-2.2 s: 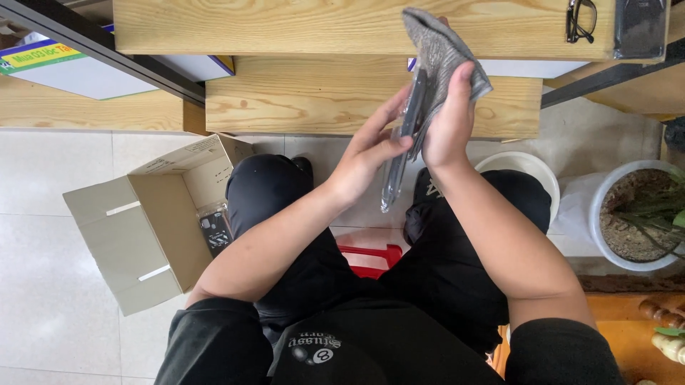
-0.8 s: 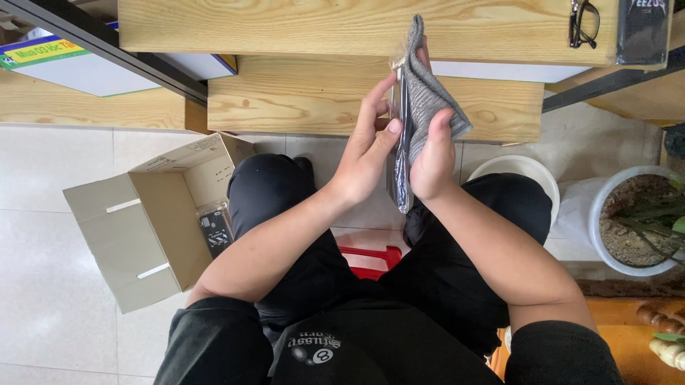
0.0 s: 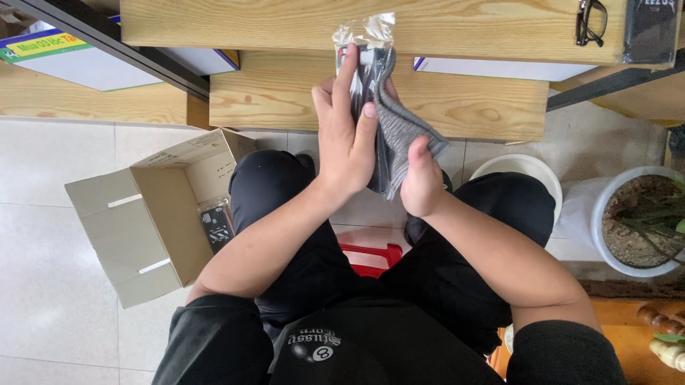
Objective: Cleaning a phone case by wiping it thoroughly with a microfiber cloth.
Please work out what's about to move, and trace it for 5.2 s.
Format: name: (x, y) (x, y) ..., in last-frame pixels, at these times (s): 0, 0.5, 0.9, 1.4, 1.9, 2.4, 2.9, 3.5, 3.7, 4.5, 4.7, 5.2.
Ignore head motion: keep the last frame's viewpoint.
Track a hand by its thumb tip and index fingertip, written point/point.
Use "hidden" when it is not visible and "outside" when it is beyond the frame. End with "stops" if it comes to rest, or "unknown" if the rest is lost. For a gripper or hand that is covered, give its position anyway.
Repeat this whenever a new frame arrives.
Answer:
black phone case in clear plastic sleeve: (375, 120) (328, 87) (383, 125) (325, 91) (352, 96) (408, 145) (353, 100) (382, 121) (387, 148) (317, 74) (326, 82) (383, 123)
gray microfiber cloth: (407, 130) (369, 169) (411, 129) (404, 134) (375, 161) (431, 106) (452, 85) (373, 128) (397, 114) (388, 141) (370, 141) (427, 99)
left hand: (370, 105)/(348, 53) (310, 74)/(293, 29) (379, 113)/(359, 60) (304, 66)/(303, 32) (341, 97)/(329, 44) (406, 136)/(407, 83) (340, 86)/(354, 75) (346, 95)/(397, 72) (371, 114)/(409, 99) (275, 50)/(317, 41) (290, 60)/(333, 46) (361, 102)/(382, 60)
right hand: (419, 140)/(392, 114) (385, 169)/(342, 130) (433, 132)/(384, 73) (419, 164)/(422, 145) (387, 168)/(360, 115) (446, 112)/(434, 50) (488, 79)/(477, 45) (362, 151)/(364, 97) (388, 131)/(390, 72) (388, 164)/(381, 109) (365, 169)/(366, 111) (421, 127)/(438, 59)

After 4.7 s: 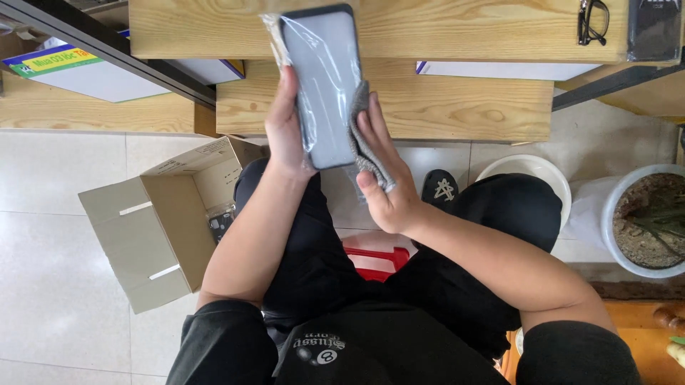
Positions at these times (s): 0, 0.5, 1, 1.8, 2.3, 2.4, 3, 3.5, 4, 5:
black phone case in clear plastic sleeve: (323, 88) (380, 126) (350, 97) (385, 145) (381, 158) (379, 161) (379, 170) (383, 150) (390, 128) (405, 78)
gray microfiber cloth: (367, 144) (422, 101) (354, 134) (408, 108) (388, 101) (382, 107) (381, 115) (418, 98) (381, 133) (414, 125)
left hand: (287, 68)/(330, 52) (357, 107)/(378, 65) (318, 77)/(355, 75) (391, 132)/(396, 100) (383, 138)/(394, 107) (389, 142)/(389, 129) (384, 145)/(391, 121) (380, 137)/(380, 65) (385, 139)/(390, 68) (421, 106)/(399, 27)
right hand: (363, 173)/(362, 116) (417, 129)/(432, 62) (352, 200)/(333, 144) (432, 136)/(386, 88) (404, 141)/(372, 105) (392, 161)/(362, 111) (381, 173)/(352, 124) (434, 115)/(403, 90) (379, 180)/(371, 110) (438, 142)/(399, 100)

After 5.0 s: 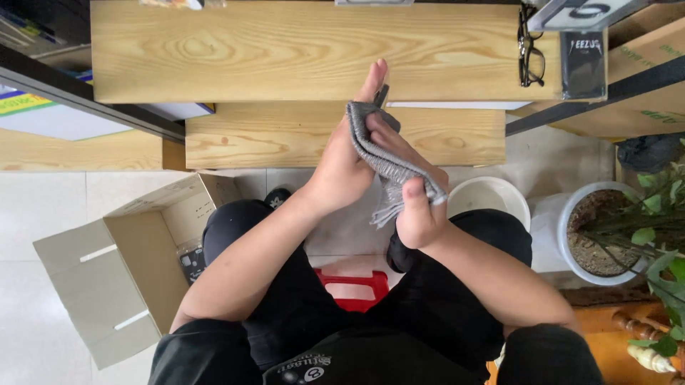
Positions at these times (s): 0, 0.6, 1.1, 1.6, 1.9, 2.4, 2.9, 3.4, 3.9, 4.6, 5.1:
black phone case in clear plastic sleeve: (379, 112) (392, 122) (374, 95) (378, 113) (373, 152) (372, 178) (380, 162) (374, 157) (372, 181) (381, 163) (371, 139)
gray microfiber cloth: (390, 163) (413, 101) (368, 153) (411, 106) (407, 88) (384, 115) (412, 110) (397, 105) (385, 117) (428, 112) (399, 118)
left hand: (395, 137)/(371, 67) (382, 141)/(395, 74) (379, 131)/(369, 47) (371, 135)/(379, 60) (382, 136)/(400, 92) (384, 147)/(404, 117) (380, 146)/(398, 86) (383, 144)/(399, 99) (377, 158)/(395, 137) (375, 150)/(392, 89) (367, 138)/(383, 60)
right hand: (413, 182)/(374, 137) (421, 101)/(409, 62) (385, 176)/(361, 123) (429, 91)/(421, 57) (407, 147)/(382, 86) (373, 178)/(347, 130) (437, 129)/(397, 107) (416, 160)/(386, 98) (385, 175)/(350, 127) (456, 110)/(411, 98) (413, 145)/(393, 91)

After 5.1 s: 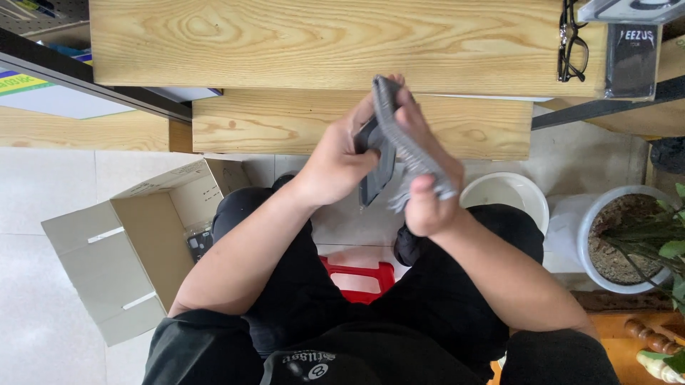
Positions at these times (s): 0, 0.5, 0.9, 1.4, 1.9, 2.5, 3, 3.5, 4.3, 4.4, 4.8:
black phone case in clear plastic sleeve: (379, 160) (395, 175) (383, 165) (384, 182) (346, 123) (346, 81) (339, 88) (396, 143) (376, 164) (384, 165) (418, 164)
gray microfiber cloth: (409, 148) (427, 112) (453, 110) (423, 122) (409, 145) (394, 162) (362, 144) (441, 98) (389, 129) (400, 116) (463, 79)
left hand: (375, 158)/(395, 77) (389, 179)/(410, 106) (382, 154)/(396, 89) (374, 160)/(389, 100) (320, 86)/(321, 32) (320, 71)/(349, 67) (315, 82)/(343, 68) (383, 128)/(394, 118) (362, 124)/(406, 102) (375, 132)/(412, 113) (421, 180)/(436, 132)
right hand: (423, 178)/(403, 118) (423, 117)/(429, 74) (459, 125)/(456, 74) (439, 144)/(408, 103) (423, 112)/(417, 115) (406, 120)/(398, 117) (353, 177)/(358, 123) (455, 98)/(443, 57) (379, 156)/(386, 95) (392, 144)/(400, 79) (494, 81)/(470, 45)

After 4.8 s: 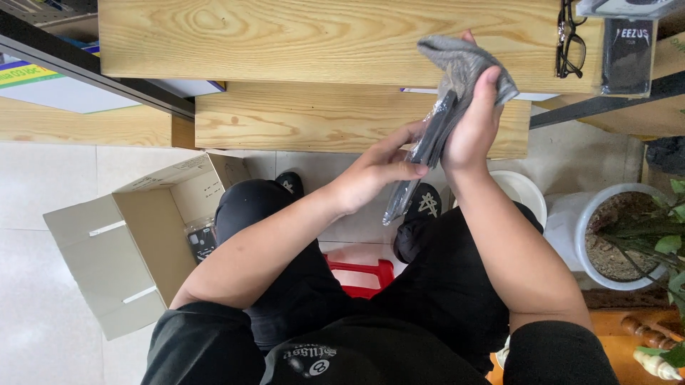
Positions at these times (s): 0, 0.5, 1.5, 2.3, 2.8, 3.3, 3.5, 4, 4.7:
black phone case in clear plastic sleeve: (421, 155) (342, 88) (395, 133) (399, 164) (385, 143) (378, 138) (375, 136) (368, 131) (377, 130)
gray microfiber cloth: (464, 73) (356, 188) (450, 97) (414, 103) (458, 97) (396, 121) (390, 129) (430, 103) (366, 125)
left hand: (424, 170)/(438, 125) (320, 89)/(330, 42) (389, 125)/(393, 85) (404, 149)/(422, 116) (400, 120)/(402, 124) (391, 139)/(395, 148) (388, 139)/(394, 146) (353, 82)/(369, 97) (332, 80)/(399, 87)
right hand: (495, 73)/(471, 40) (369, 205)/(349, 150) (484, 106)/(471, 78) (417, 122)/(423, 63) (471, 114)/(476, 77) (385, 147)/(379, 99) (383, 145)/(374, 107) (451, 82)/(448, 96) (356, 158)/(354, 101)

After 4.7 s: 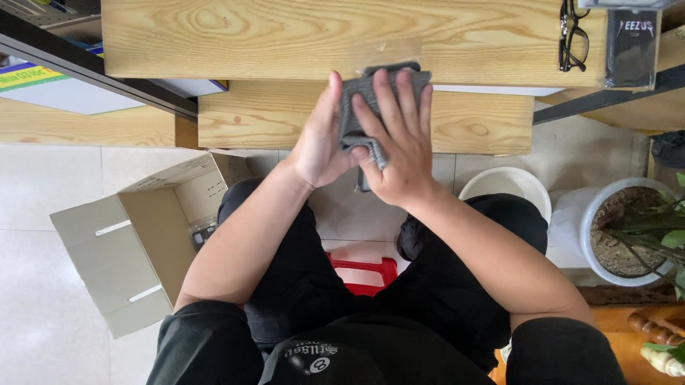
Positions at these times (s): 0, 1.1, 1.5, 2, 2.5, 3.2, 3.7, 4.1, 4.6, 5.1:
black phone case in clear plastic sleeve: (380, 124) (351, 104) (344, 72) (400, 162) (392, 171) (387, 151) (381, 133) (351, 89) (278, 60) (368, 63)
gray microfiber cloth: (369, 120) (396, 134) (346, 150) (418, 96) (404, 115) (401, 115) (447, 83) (343, 130) (370, 145) (415, 129)
left hand: (334, 74)/(402, 81) (356, 77)/(358, 87) (299, 59)/(354, 39) (395, 132)/(422, 110) (418, 144)/(428, 122) (405, 142)/(411, 142) (369, 93)/(393, 70) (313, 67)/(351, 28) (214, 35)/outside (375, 100)/(375, 79)
right hand: (359, 153)/(357, 96) (430, 125)/(381, 92) (332, 208)/(315, 157) (417, 118)/(415, 57) (414, 152)/(392, 95) (402, 128)/(387, 94) (452, 104)/(445, 59) (333, 194)/(317, 138) (399, 128)/(393, 123) (449, 88)/(412, 73)

